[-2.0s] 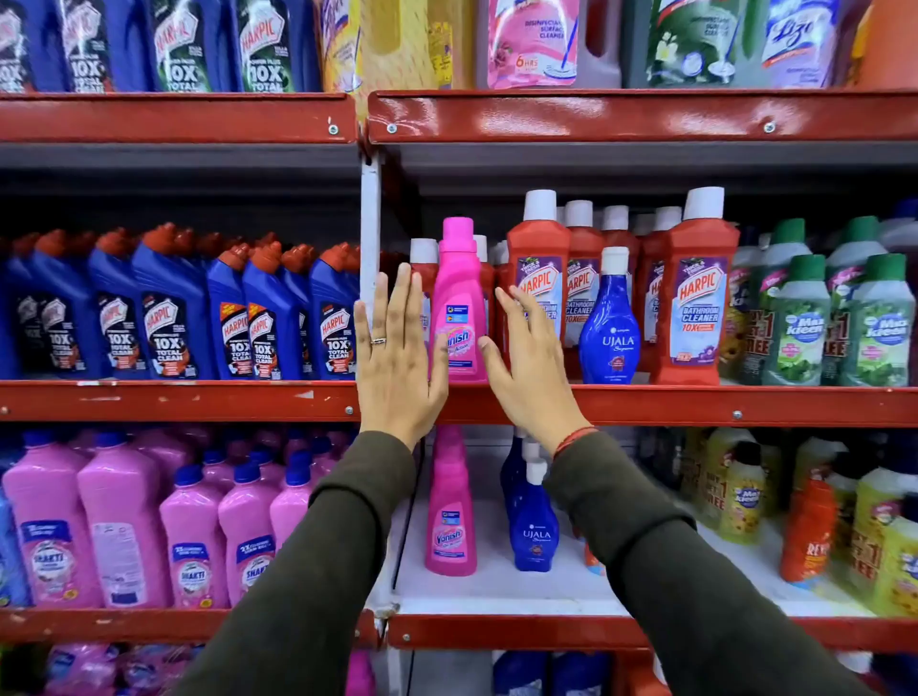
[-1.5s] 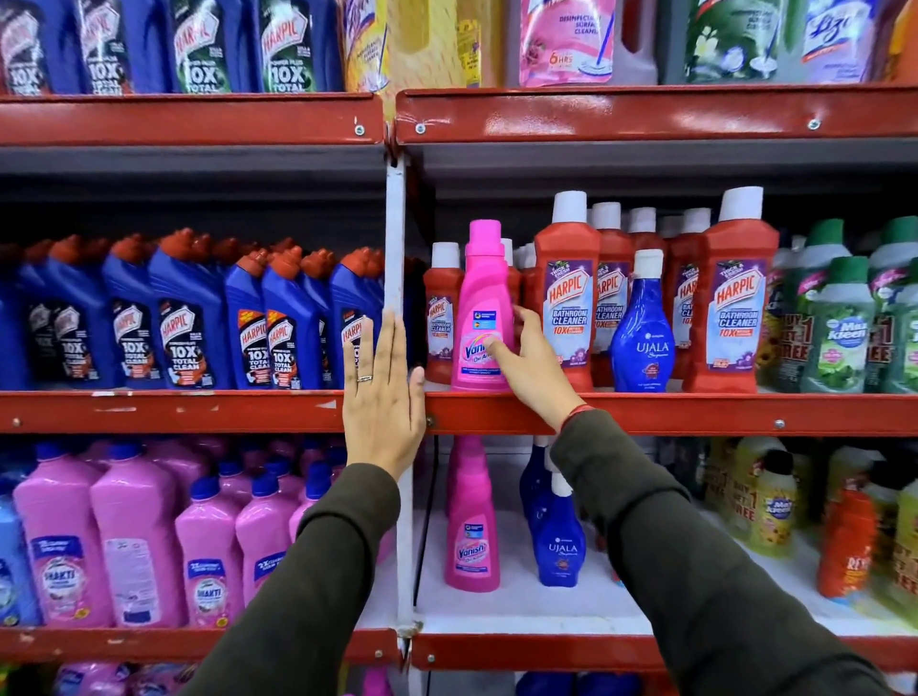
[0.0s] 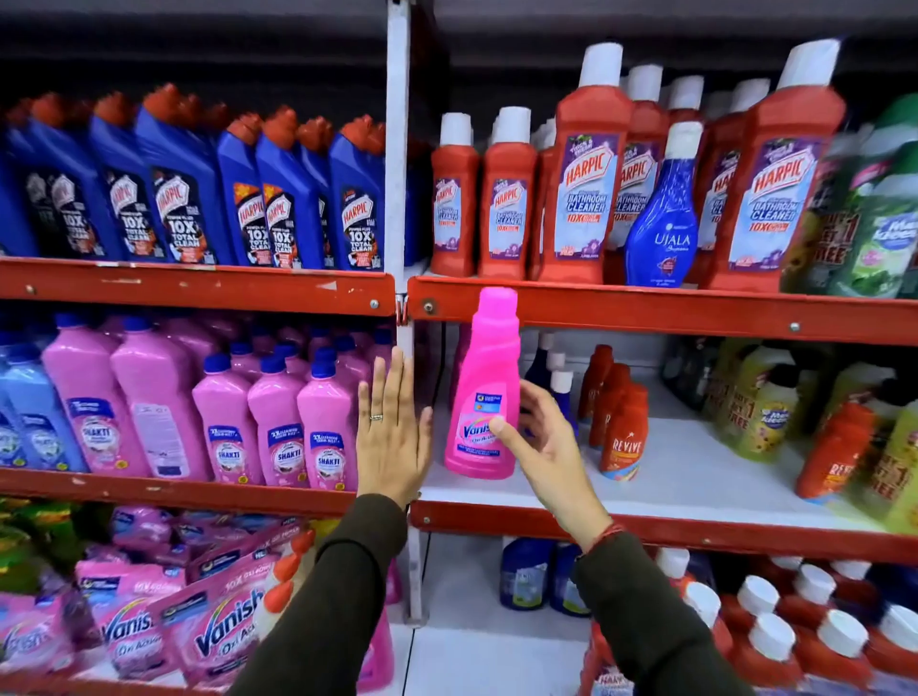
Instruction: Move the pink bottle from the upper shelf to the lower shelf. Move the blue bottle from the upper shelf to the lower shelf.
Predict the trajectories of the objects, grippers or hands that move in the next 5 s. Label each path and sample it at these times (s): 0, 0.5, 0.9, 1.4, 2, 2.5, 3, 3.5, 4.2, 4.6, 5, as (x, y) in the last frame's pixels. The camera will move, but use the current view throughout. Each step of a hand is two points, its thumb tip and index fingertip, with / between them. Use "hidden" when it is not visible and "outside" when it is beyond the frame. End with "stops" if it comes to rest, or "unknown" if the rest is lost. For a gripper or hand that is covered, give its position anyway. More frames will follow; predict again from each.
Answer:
pink Vanish bottle: (486, 387) (474, 435) (469, 441) (465, 433) stops
blue Ujala bottle: (664, 222) (664, 222) (664, 222) (664, 222) (664, 222) (666, 223) (666, 213) (667, 235) (589, 434) (570, 452) (566, 452)
left hand: (419, 405)/(397, 359) (433, 451)/(407, 409) (428, 455)/(404, 415) (434, 463)/(410, 421) (544, 336)/(530, 279) (568, 266)/(555, 208) (567, 275)/(552, 220) (567, 276)/(552, 222) (514, 421)/(497, 370) (506, 477)/(488, 430) (505, 481)/(487, 435)
right hand: (495, 421)/(508, 384) (478, 456)/(492, 427) (472, 460)/(488, 432) (502, 462)/(526, 418) (606, 354)/(651, 303) (670, 232)/(692, 200) (678, 216)/(689, 189) (683, 233)/(687, 207) (595, 443)/(598, 409) (574, 463)/(580, 435) (569, 464)/(578, 435)

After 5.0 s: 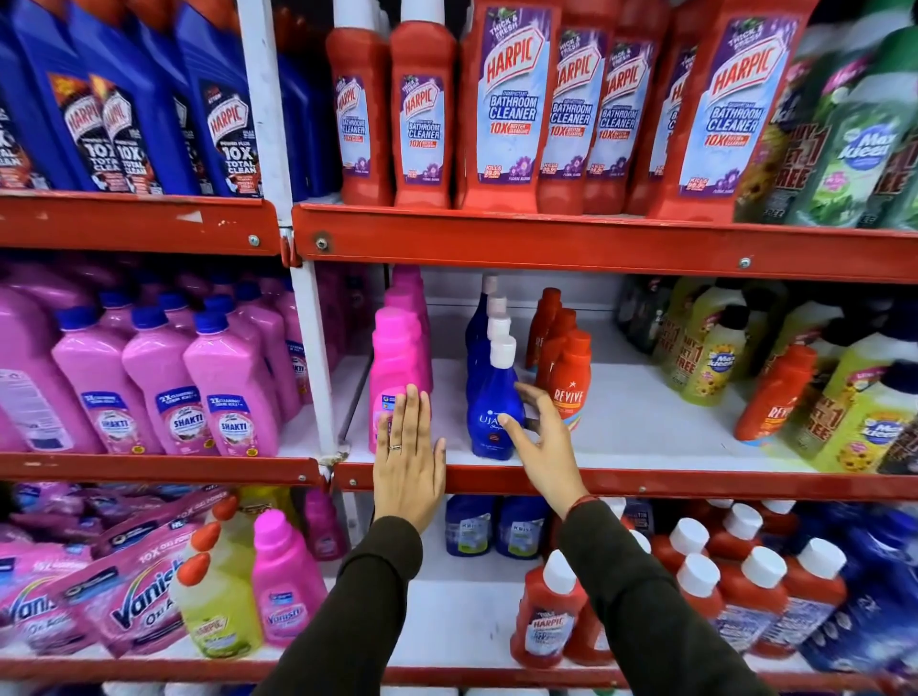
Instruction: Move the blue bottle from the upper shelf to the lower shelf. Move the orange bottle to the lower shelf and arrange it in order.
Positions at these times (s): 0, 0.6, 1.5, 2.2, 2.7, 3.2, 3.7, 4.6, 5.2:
orange Revive bottle: (775, 395) (775, 395) (772, 394) (619, 397) (585, 412) (591, 412) (587, 411) stops
left hand: (435, 437)/(412, 390) (512, 427)/(493, 378) (524, 428)/(502, 384) (525, 432)/(507, 384) (526, 433)/(507, 382) (579, 442)/(563, 389) (573, 404)/(571, 406) (487, 419)/(480, 397) (469, 404)/(485, 404)
right hand: (503, 417)/(515, 386) (568, 411)/(581, 382) (779, 379)/(799, 373) (626, 376)/(648, 360) (579, 392)/(606, 372) (624, 398)/(606, 391) (628, 406)/(593, 400) (567, 421)/(554, 396) (526, 411)/(509, 398)

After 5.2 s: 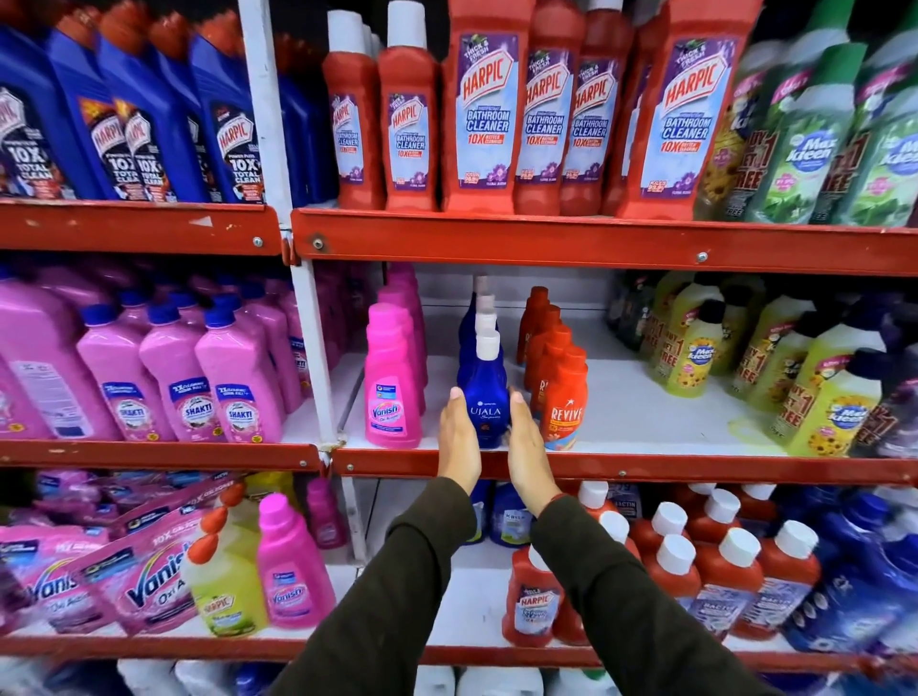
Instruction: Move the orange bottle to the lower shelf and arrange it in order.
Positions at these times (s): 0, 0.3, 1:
left hand: (457, 392)/(473, 394) (459, 395)/(466, 392) (348, 382)/(375, 382)
right hand: (509, 397)/(495, 386) (508, 399)/(494, 387) (420, 399)/(405, 397)

